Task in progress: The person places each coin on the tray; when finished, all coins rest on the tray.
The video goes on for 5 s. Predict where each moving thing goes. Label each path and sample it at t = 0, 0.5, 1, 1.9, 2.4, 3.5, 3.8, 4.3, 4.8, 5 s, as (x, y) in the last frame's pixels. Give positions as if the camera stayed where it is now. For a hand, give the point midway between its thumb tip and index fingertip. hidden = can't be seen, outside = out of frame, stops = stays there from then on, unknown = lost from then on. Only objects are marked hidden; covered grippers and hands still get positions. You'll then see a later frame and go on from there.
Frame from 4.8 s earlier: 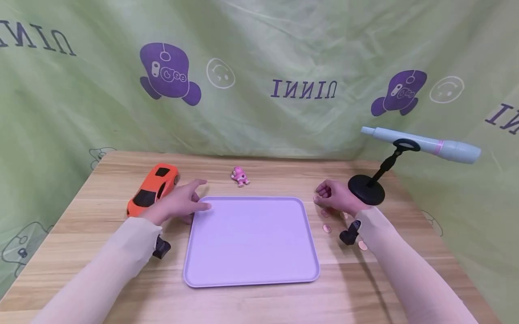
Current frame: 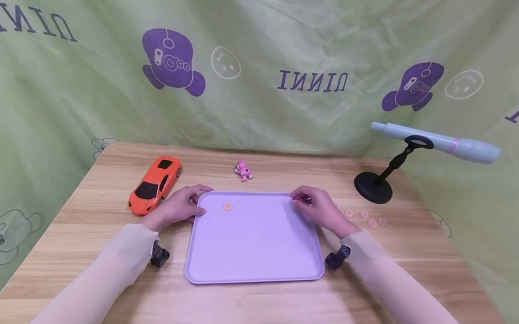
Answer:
small pink coin: (335, 207) (335, 207) (334, 207) (333, 205) (310, 193) (246, 205) stops
right hand: (293, 202) (334, 206) (335, 208) (335, 205) (310, 193) (245, 206) stops

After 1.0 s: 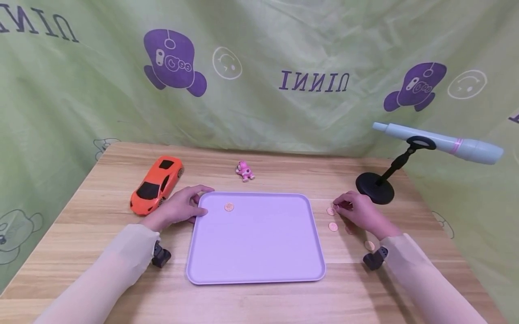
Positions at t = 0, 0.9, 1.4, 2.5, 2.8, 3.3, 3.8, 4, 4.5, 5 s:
small pink coin: (336, 208) (334, 205) (312, 194) (247, 206) stops
right hand: (336, 209) (336, 205) (311, 194) (246, 206) (246, 206) (246, 206) (246, 206) (246, 206) (247, 205) (276, 199)

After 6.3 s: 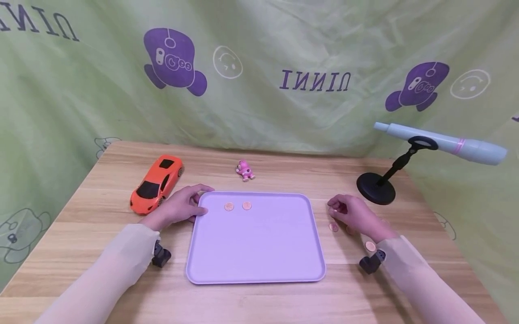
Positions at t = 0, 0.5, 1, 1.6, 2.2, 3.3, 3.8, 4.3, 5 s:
small pink coin: (332, 212) (330, 210) (315, 200) (270, 203) (264, 205) stops
right hand: (330, 212) (331, 210) (314, 201) (270, 204) (264, 205) (276, 204) (325, 204) (345, 210) (349, 215)

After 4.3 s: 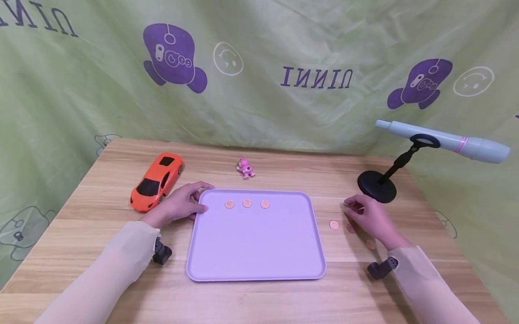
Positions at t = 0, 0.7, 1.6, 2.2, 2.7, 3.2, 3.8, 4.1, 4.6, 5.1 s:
small pink coin: hidden (351, 212) (352, 213) (327, 202) (293, 202) (280, 204) stops
right hand: (346, 209) (350, 213) (351, 216) (326, 203) (293, 203) (280, 204) (280, 205) (280, 205) (284, 203) (323, 200)

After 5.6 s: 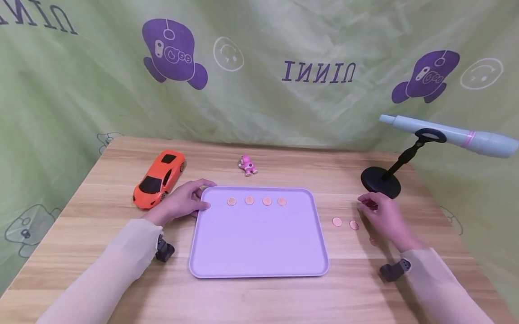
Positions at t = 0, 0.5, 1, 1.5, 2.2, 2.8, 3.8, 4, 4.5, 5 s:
small pink coin: (371, 211) (371, 211) (371, 209) (361, 204) (316, 198) (297, 203) stops
right hand: (360, 205) (370, 211) (370, 208) (361, 206) (318, 198) (297, 204) (298, 202) (302, 198) (329, 211) (333, 223)

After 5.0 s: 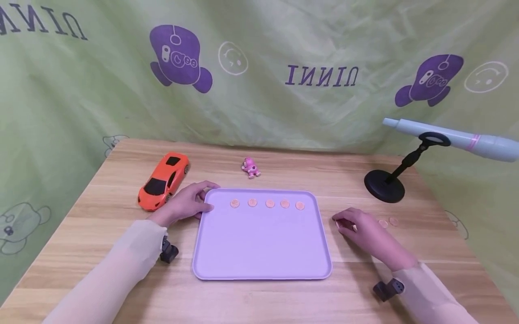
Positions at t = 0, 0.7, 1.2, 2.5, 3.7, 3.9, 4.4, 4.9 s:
small pink coin: (339, 225) (338, 222) (338, 224) (239, 222) (231, 224) stops
right hand: (336, 226) (335, 223) (337, 226) (238, 223) (231, 223) (231, 223) (246, 221) (315, 216)

